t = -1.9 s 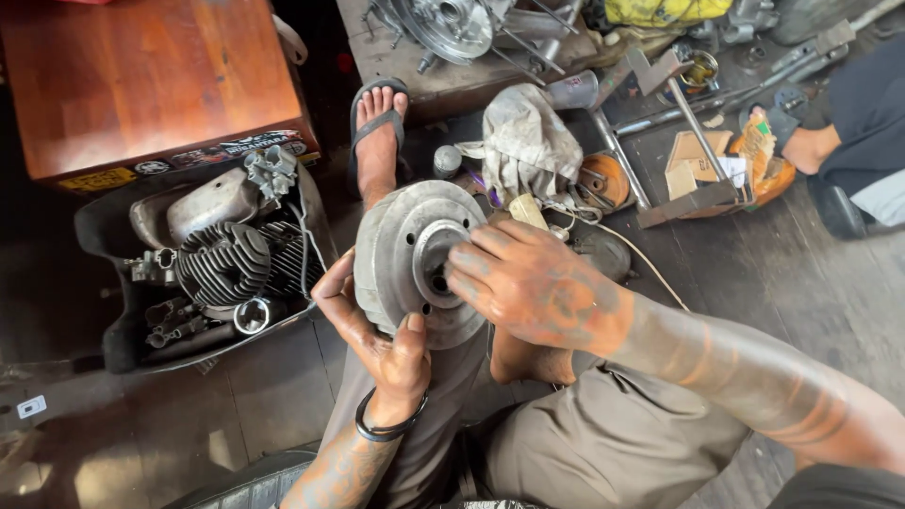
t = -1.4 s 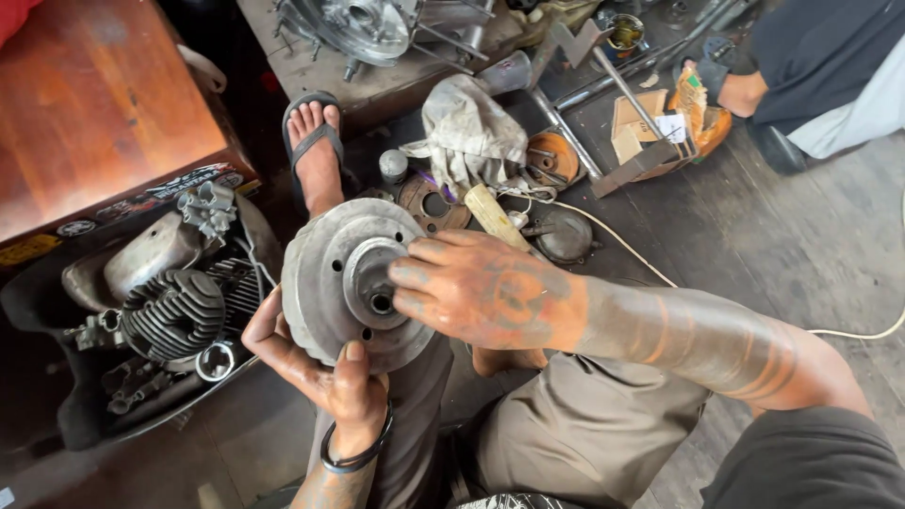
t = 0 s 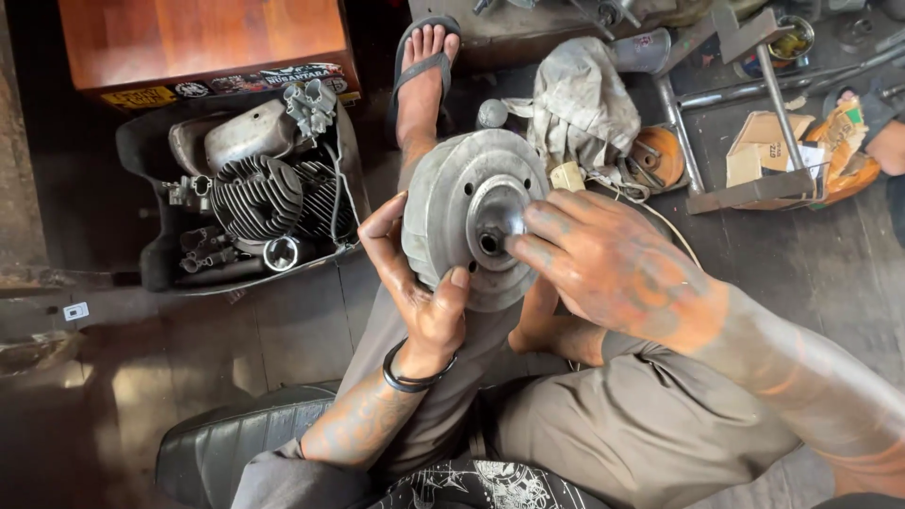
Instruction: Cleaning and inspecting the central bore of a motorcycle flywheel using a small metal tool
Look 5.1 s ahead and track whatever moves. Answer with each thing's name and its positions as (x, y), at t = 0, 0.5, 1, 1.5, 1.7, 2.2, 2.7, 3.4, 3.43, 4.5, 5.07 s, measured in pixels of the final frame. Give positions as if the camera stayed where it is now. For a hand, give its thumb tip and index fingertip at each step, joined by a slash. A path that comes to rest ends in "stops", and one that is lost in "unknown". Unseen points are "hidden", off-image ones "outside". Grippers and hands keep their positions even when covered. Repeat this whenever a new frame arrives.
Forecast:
round finned metal flywheel: (478, 221) (470, 220) (463, 226) (485, 227) (490, 236) (473, 229) (469, 222) (470, 226) (471, 226) (479, 227) (487, 220)
small flat grey tool: (493, 240) (491, 231) (570, 210) (531, 252) (532, 259) (518, 265) (514, 236) (515, 254) (520, 246) (524, 258) (524, 251)
left hand: (459, 273)/(405, 205) (457, 276)/(403, 208) (445, 290)/(388, 214) (482, 295)/(425, 220) (486, 305)/(431, 233) (457, 296)/(409, 223) (454, 289)/(405, 215) (462, 293)/(408, 222) (464, 292)/(409, 222) (472, 292)/(419, 220) (473, 282)/(424, 209)
right hand: (554, 256)/(530, 252) (522, 229)/(509, 229) (567, 222)/(536, 201) (550, 259)/(530, 245) (547, 273)/(534, 267) (529, 281)/(517, 274) (533, 247)/(515, 239) (535, 267)/(521, 256) (537, 257)/(523, 248) (544, 263)/(537, 264) (543, 250)/(538, 246)

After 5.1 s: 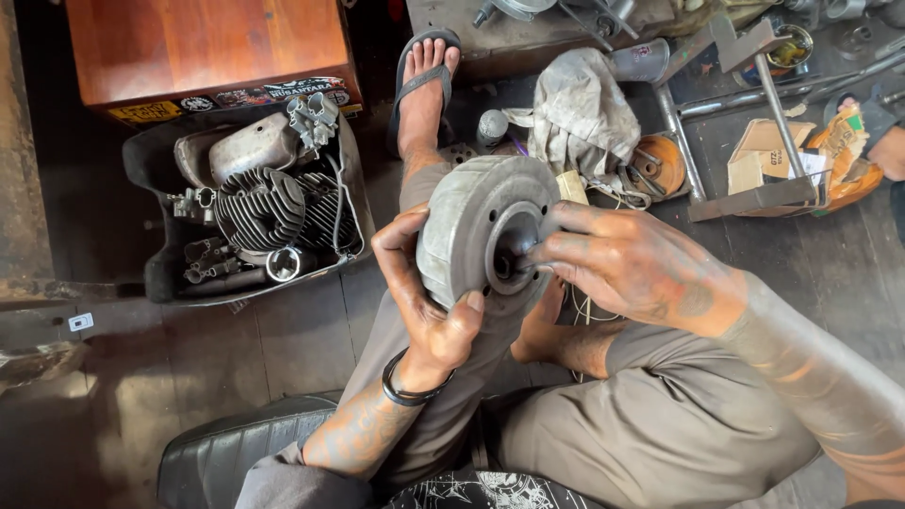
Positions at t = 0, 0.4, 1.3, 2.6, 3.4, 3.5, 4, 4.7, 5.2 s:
small flat grey tool: (526, 263) (522, 250) hidden hidden hidden hidden (523, 256) (510, 250) (524, 271)
left hand: (475, 296)/(426, 223) (481, 298)/(428, 225) (477, 306)/(415, 236) (488, 301)/(427, 232) (472, 297)/(412, 225) (470, 299)/(409, 226) (469, 301)/(417, 228) (458, 306)/(413, 224) (473, 312)/(427, 232)
right hand: (545, 262)/(540, 258) (539, 258)/(543, 250) (547, 266)/(543, 274) (549, 263)/(539, 260) (546, 253)/(531, 252) (534, 261)/(540, 266) (541, 264)/(543, 259) (537, 260)/(525, 250) (548, 278)/(545, 276)

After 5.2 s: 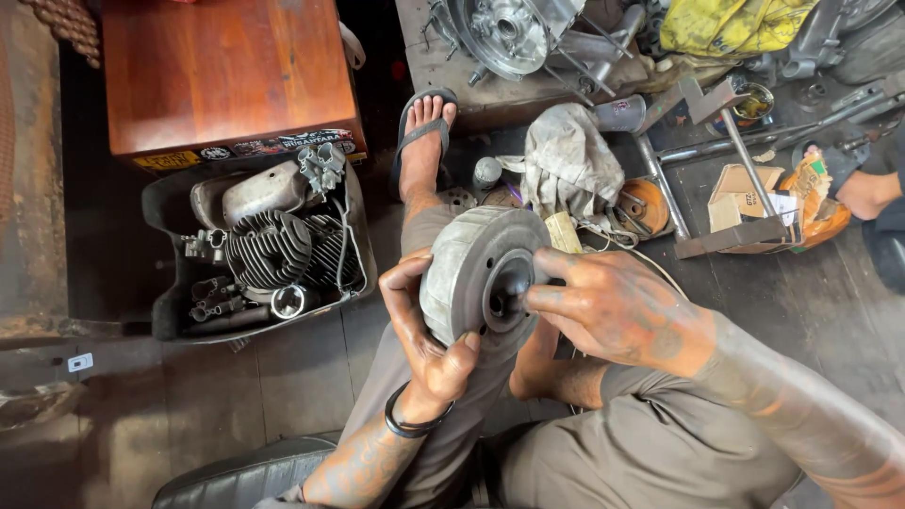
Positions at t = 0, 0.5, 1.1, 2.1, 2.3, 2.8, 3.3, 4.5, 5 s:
left hand: (471, 337)/(429, 266) (476, 337)/(419, 261) (470, 333)/(417, 256) (465, 323)/(416, 260) (464, 320)/(414, 257) (469, 323)/(423, 259) (457, 323)/(410, 264) stops
right hand: (540, 309)/(537, 307) (542, 310)/(525, 315) (530, 297)/(527, 306) (530, 315)/(529, 308) (517, 282)/(541, 288) (526, 304)/(529, 297) (531, 300)/(511, 287) (534, 300)/(514, 285) (537, 285)/(524, 269)

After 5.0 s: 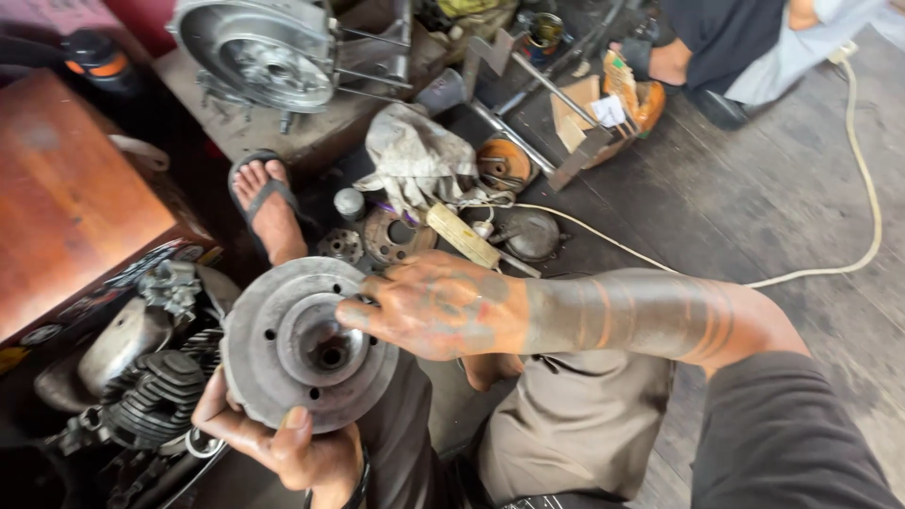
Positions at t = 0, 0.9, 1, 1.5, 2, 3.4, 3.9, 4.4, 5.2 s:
round finned metal flywheel: (310, 344) (308, 340) (310, 341) (315, 344) (295, 360) (291, 360) (300, 353) stops
small flat grey tool: hidden hidden hidden (359, 328) (367, 345) (354, 346) (360, 344) (365, 338) (354, 336)
left hand: (293, 411)/(226, 380) (299, 410)/(227, 379) (301, 407)/(226, 383) (312, 408)/(240, 375) (293, 425)/(237, 375) (274, 426)/(231, 369) (283, 418)/(240, 362) (299, 418)/(245, 360) (283, 410)/(242, 354)
right hand: (376, 319)/(356, 311) (369, 308)/(349, 300) (364, 311)/(357, 302) (378, 329)/(374, 309) (387, 349)/(377, 335) (373, 350)/(362, 344) (380, 345)/(376, 342) (386, 327)/(380, 331) (375, 331)/(356, 340)

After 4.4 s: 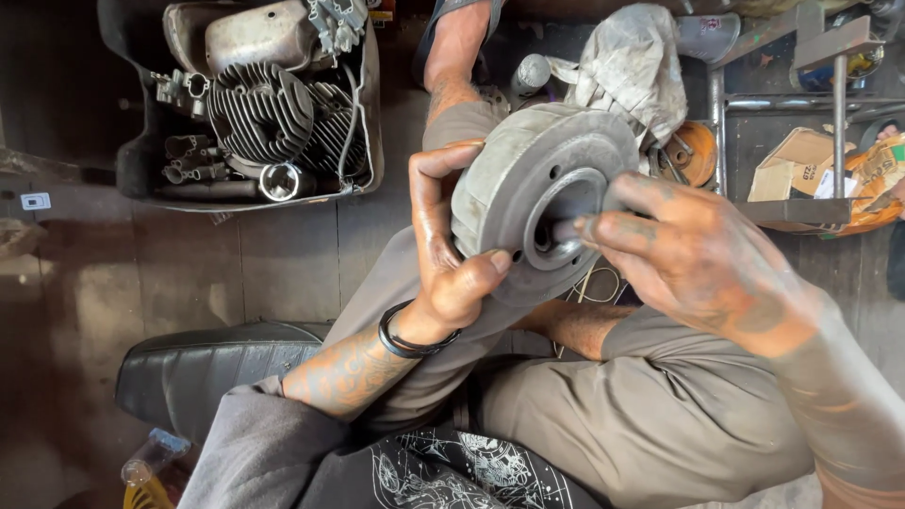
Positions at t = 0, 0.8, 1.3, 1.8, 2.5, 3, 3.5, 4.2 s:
left hand: (496, 262)/(470, 160) (493, 244)/(470, 153) (490, 254)/(472, 159) (483, 245)/(464, 149) (484, 244)/(469, 151) (493, 246)/(472, 150) stops
right hand: (597, 238)/(592, 237) (587, 233)/(564, 226) (593, 251)/(589, 248) (578, 226)/(552, 222) (589, 252)/(570, 237) (579, 232)/(573, 226) (585, 251)/(589, 245) (586, 256)/(615, 258)

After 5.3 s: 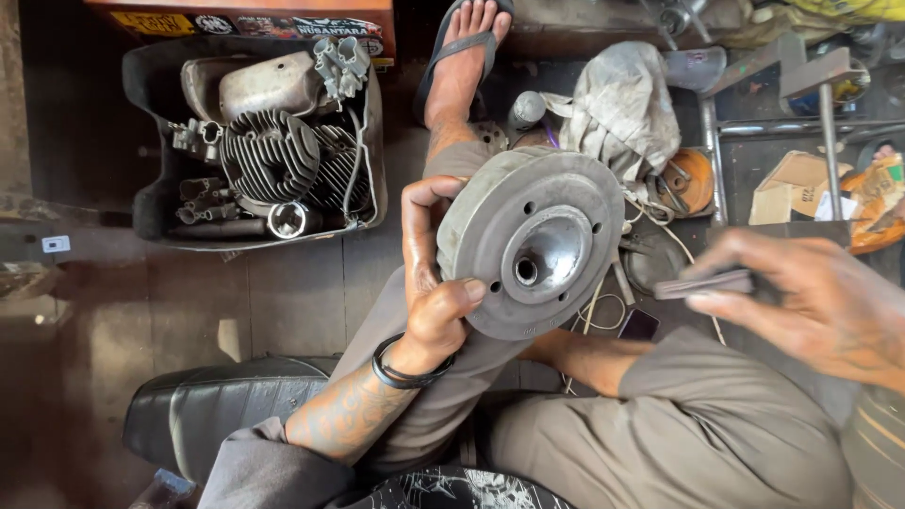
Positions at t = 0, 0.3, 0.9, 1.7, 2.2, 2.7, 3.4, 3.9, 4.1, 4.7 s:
round finned metal flywheel: (530, 242) (522, 230) (524, 210) (548, 229) (546, 242) (530, 220) (497, 256) (527, 210) (523, 220) (534, 239)
small flat grey tool: (703, 286) (725, 279) (713, 270) (676, 262) (636, 233) (629, 230) (648, 219) (610, 229) (564, 210) (559, 241)
left hand: (474, 288)/(456, 195) (465, 286)/(439, 180) (469, 266)/(445, 178) (498, 276)/(471, 184) (504, 289)/(489, 160) (471, 234)/(458, 168) (460, 246)/(447, 170) (492, 240)/(449, 154) (500, 260)/(448, 170) (527, 294)/(457, 182)
right hand: (696, 304)/(690, 292) (714, 289)/(714, 280) (708, 281)/(714, 274) (678, 287)/(691, 246) (642, 241)/(640, 225) (632, 234)/(632, 219) (656, 229)/(649, 206) (609, 237)/(614, 211) (573, 220)/(573, 207) (571, 249)/(587, 255)

